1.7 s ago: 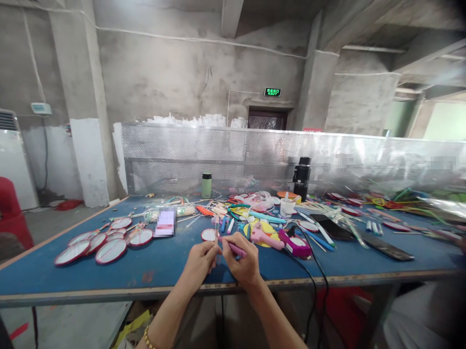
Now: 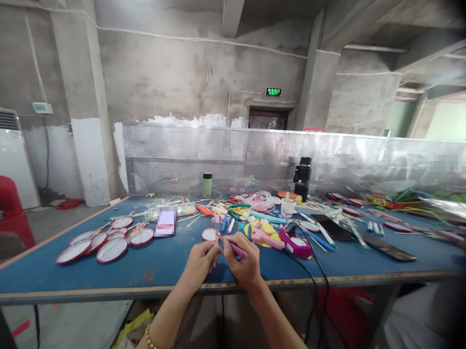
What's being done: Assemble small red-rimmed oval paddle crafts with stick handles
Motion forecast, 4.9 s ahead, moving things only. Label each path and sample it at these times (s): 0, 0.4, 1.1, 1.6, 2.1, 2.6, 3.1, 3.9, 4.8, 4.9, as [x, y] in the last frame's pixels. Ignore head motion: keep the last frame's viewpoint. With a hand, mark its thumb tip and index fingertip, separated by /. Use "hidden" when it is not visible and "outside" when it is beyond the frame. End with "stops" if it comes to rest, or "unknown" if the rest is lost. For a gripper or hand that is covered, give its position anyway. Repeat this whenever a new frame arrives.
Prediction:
pink marker pen: [235, 248] [234, 248] [237, 248] [238, 248] [237, 249] [234, 249] [235, 249] [236, 249] [253, 223] [252, 217]
right hand: [226, 243]/[222, 245] [225, 245]/[221, 244] [228, 243]/[224, 245] [228, 241]/[223, 240] [226, 244]/[222, 241] [225, 245]/[220, 243] [226, 245]/[222, 244] [227, 244]/[223, 245] [247, 219]/[242, 213] [249, 213]/[243, 207]

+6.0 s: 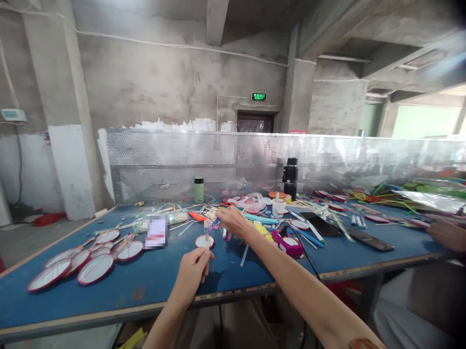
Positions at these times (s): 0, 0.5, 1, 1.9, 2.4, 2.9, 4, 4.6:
blue marker pen: [217, 224] [245, 231] [234, 239] [231, 239] [231, 239] [230, 239] [231, 238] [231, 235]
right hand: [219, 219]/[218, 219] [228, 229]/[226, 233] [220, 238]/[217, 240] [220, 237]/[216, 239] [220, 237]/[216, 239] [219, 237]/[216, 239] [221, 236]/[218, 239] [221, 232]/[217, 234]

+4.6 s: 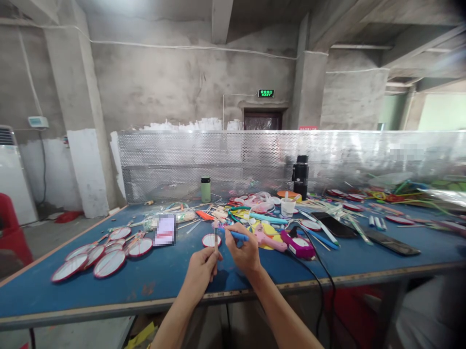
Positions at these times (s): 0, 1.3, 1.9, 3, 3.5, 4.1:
blue marker pen: [237, 236] [239, 238] [237, 241] [236, 241] [237, 241] [256, 229]
right hand: [228, 232]/[224, 234] [229, 234]/[225, 237] [226, 239]/[222, 241] [225, 239]/[221, 241] [225, 239]/[222, 241] [248, 225]/[244, 222]

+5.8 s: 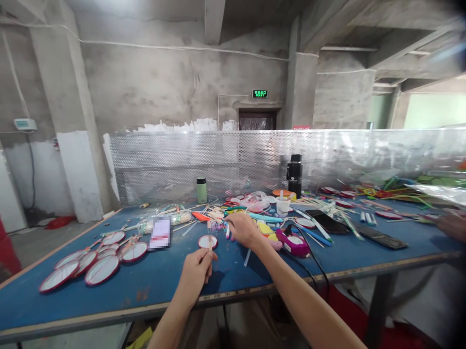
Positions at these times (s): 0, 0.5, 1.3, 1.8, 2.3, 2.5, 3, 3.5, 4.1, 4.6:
thin decorated stick handle: [210, 239] [210, 240] [213, 241] [218, 240] [215, 242] [215, 244] [215, 245] [214, 245] [216, 245] [221, 243]
left hand: [215, 250]/[217, 261] [215, 250]/[217, 260] [219, 251]/[219, 265] [220, 252]/[220, 260] [220, 255]/[216, 266] [219, 256]/[215, 268] [220, 259]/[217, 268] [220, 258]/[217, 269] [217, 258]/[218, 267] [203, 247]/[205, 251]
right hand: [228, 225]/[227, 227] [231, 228]/[228, 232] [217, 249]/[215, 255] [218, 246]/[221, 255] [217, 248]/[219, 259] [221, 256]/[221, 265] [228, 255]/[228, 263] [226, 257]/[226, 266] [221, 251]/[221, 261] [223, 244]/[224, 254]

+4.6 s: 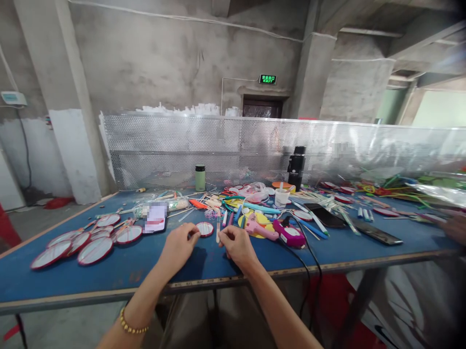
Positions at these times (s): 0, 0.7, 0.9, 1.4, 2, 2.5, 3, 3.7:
thin decorated stick handle: [218, 232] [217, 233] [217, 234] [216, 232] [206, 232] stops
red-rimmed oval paddle: [204, 229] [204, 229] [204, 230] [199, 231] [191, 231] stops
left hand: [200, 235]/[201, 238] [193, 234]/[196, 235] [194, 234]/[196, 236] [189, 233]/[191, 237] [202, 251]/[201, 252] [202, 254]/[201, 256] [206, 250]/[211, 249] [217, 260]/[218, 250]
right hand: [219, 232]/[220, 242] [219, 236]/[219, 246] [220, 237]/[220, 247] [218, 235]/[219, 246] [212, 235]/[212, 242] [211, 234]/[212, 236] [248, 235]/[252, 247] [261, 229]/[264, 231]

